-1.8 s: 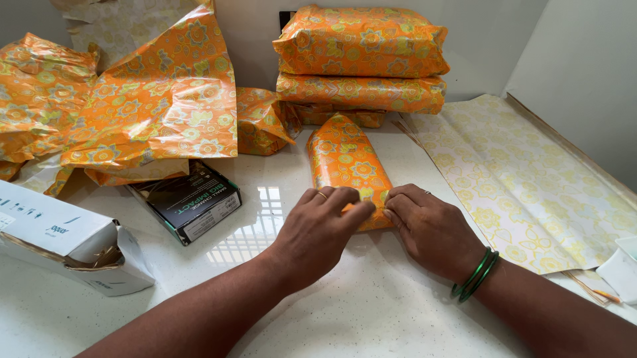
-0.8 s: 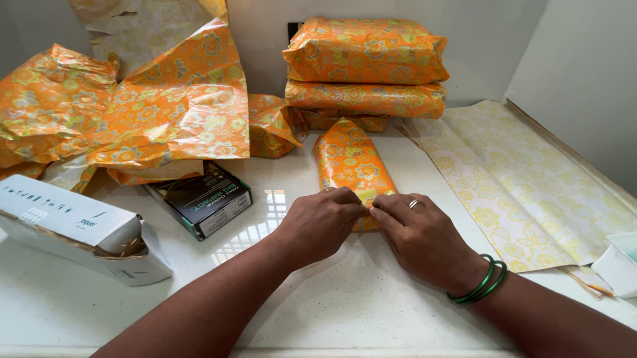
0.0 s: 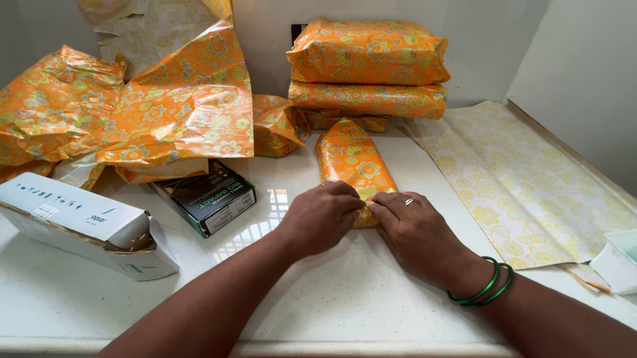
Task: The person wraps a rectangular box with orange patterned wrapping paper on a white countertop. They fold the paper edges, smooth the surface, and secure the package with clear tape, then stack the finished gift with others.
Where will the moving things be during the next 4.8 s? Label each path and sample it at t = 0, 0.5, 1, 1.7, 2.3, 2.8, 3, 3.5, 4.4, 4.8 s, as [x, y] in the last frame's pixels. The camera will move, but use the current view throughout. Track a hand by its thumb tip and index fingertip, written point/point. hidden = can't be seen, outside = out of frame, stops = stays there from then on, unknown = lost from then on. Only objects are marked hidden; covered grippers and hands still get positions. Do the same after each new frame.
small orange gift-wrapped box: [354, 172] [355, 172] [357, 173] [349, 186] [350, 191] [350, 192] [357, 186] [377, 114] [354, 25] [356, 27]
left hand: [353, 215]/[360, 208] [354, 223]/[359, 214] [348, 204]/[348, 197] [351, 144]/[344, 143] [340, 147]/[319, 153] [339, 144]/[326, 156] [339, 137]/[334, 146] [328, 72]/[324, 85] [304, 9]/[297, 26] [305, 1]/[295, 32]
right hand: [380, 228]/[371, 203] [376, 229]/[371, 206] [370, 238]/[369, 199] [371, 243]/[367, 201] [379, 232]/[374, 206] [385, 232]/[387, 213] [405, 223]/[402, 207] [421, 172]/[425, 132] [392, 41]/[399, 12] [384, 42]/outside

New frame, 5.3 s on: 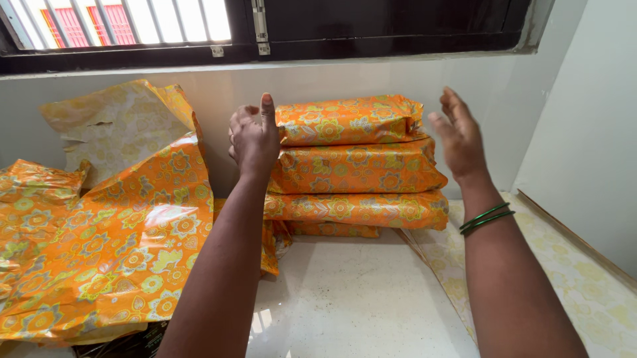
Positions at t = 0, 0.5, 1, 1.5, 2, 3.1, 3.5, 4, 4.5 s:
small orange gift-wrapped box: [348, 121] [344, 119] [349, 115] [346, 120] [344, 120] [340, 118] [344, 119] [335, 126] [335, 126]
left hand: [268, 96]/[254, 110] [325, 131]/[302, 114] [329, 134]/[302, 117] [326, 135]/[306, 116] [325, 138]/[305, 115] [326, 140]/[286, 108] [313, 133]/[276, 107] [306, 116]/[270, 93] [375, 169]/[336, 102]
right hand: [432, 117]/[445, 89] [401, 128]/[402, 130] [402, 114]/[414, 102] [401, 111]/[406, 121] [404, 112]/[416, 104] [405, 107]/[401, 117] [410, 107]/[406, 110] [424, 101]/[430, 88] [326, 156]/[325, 126]

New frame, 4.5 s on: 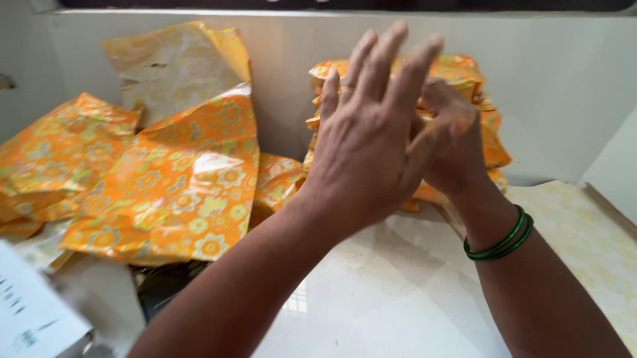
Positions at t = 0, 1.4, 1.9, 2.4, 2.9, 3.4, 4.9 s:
orange floral wrapping paper sheet: [174, 189] [225, 194] outside outside outside outside outside
left hand: [449, 130]/[419, 52] [293, 227]/[301, 207] outside outside/[347, 293] outside/[343, 283] [346, 345]/[335, 281] [329, 312]/[303, 259]
right hand: [392, 113]/[394, 83] [360, 322]/[363, 259] [425, 321]/[442, 258] outside/[443, 352] [400, 355]/[415, 318] [432, 302]/[457, 303] [476, 305]/[496, 312]

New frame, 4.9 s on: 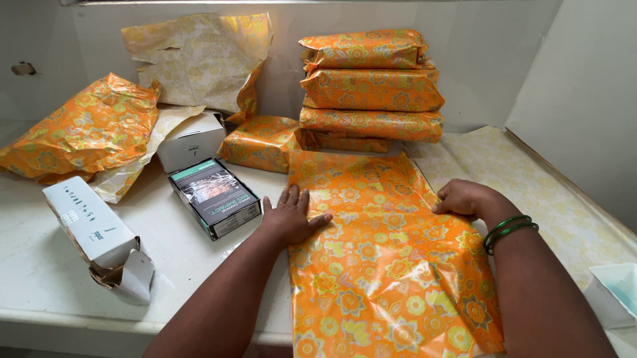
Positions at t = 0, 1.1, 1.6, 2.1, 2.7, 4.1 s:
orange floral wrapping paper sheet: [383, 251] [390, 247] [418, 247] [487, 168] [347, 228] [372, 212]
left hand: [328, 218]/[303, 189] [310, 197]/[292, 180] [325, 219]/[321, 196] [321, 189]/[308, 168] [302, 171]/[288, 161] [285, 208]/[287, 182]
right hand: [433, 210]/[447, 211] [442, 211]/[452, 214] [488, 149]/[481, 153] outside [294, 144]/[295, 124] [447, 220]/[442, 199]

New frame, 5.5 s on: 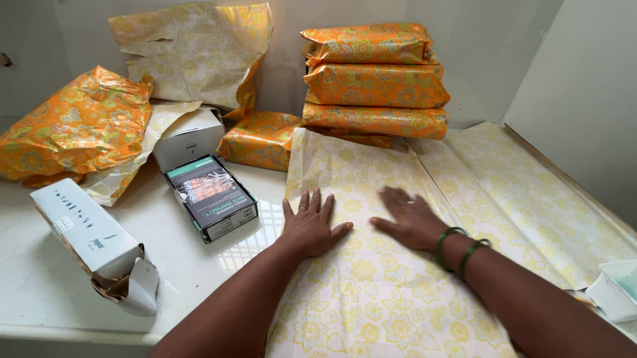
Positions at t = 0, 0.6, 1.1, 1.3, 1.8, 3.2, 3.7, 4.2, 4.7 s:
black and green printed box: [211, 197] [211, 197] [200, 162] [235, 141] [362, 189] [373, 196] stops
left hand: [351, 226]/[329, 194] [280, 189]/[236, 159] [217, 163]/[188, 158] [193, 129]/[209, 126] [317, 167]/[323, 165] [357, 226]/[347, 184] [357, 226]/[346, 186] [354, 233]/[351, 191] [354, 232]/[351, 191]
right hand: [372, 222]/[381, 191] [390, 220]/[399, 193] [389, 219]/[398, 194] [391, 215]/[397, 187] [398, 190]/[409, 170] [385, 225]/[391, 185] [374, 227]/[388, 189] [558, 211]/[563, 195] [600, 303]/[595, 262]

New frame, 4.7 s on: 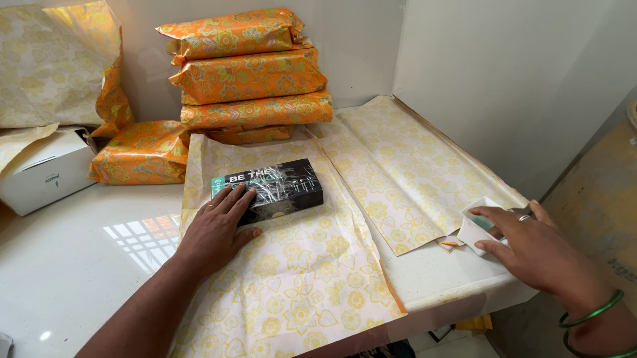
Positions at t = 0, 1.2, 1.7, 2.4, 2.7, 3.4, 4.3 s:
left hand: [259, 230]/[250, 189] [263, 235]/[255, 190] [267, 235]/[258, 191] [266, 232]/[256, 191] [266, 231]/[254, 189] [239, 232]/[222, 178] [244, 218]/[240, 190]
right hand: [477, 244]/[471, 208] [464, 224]/[502, 206] [383, 141]/[362, 153] unknown

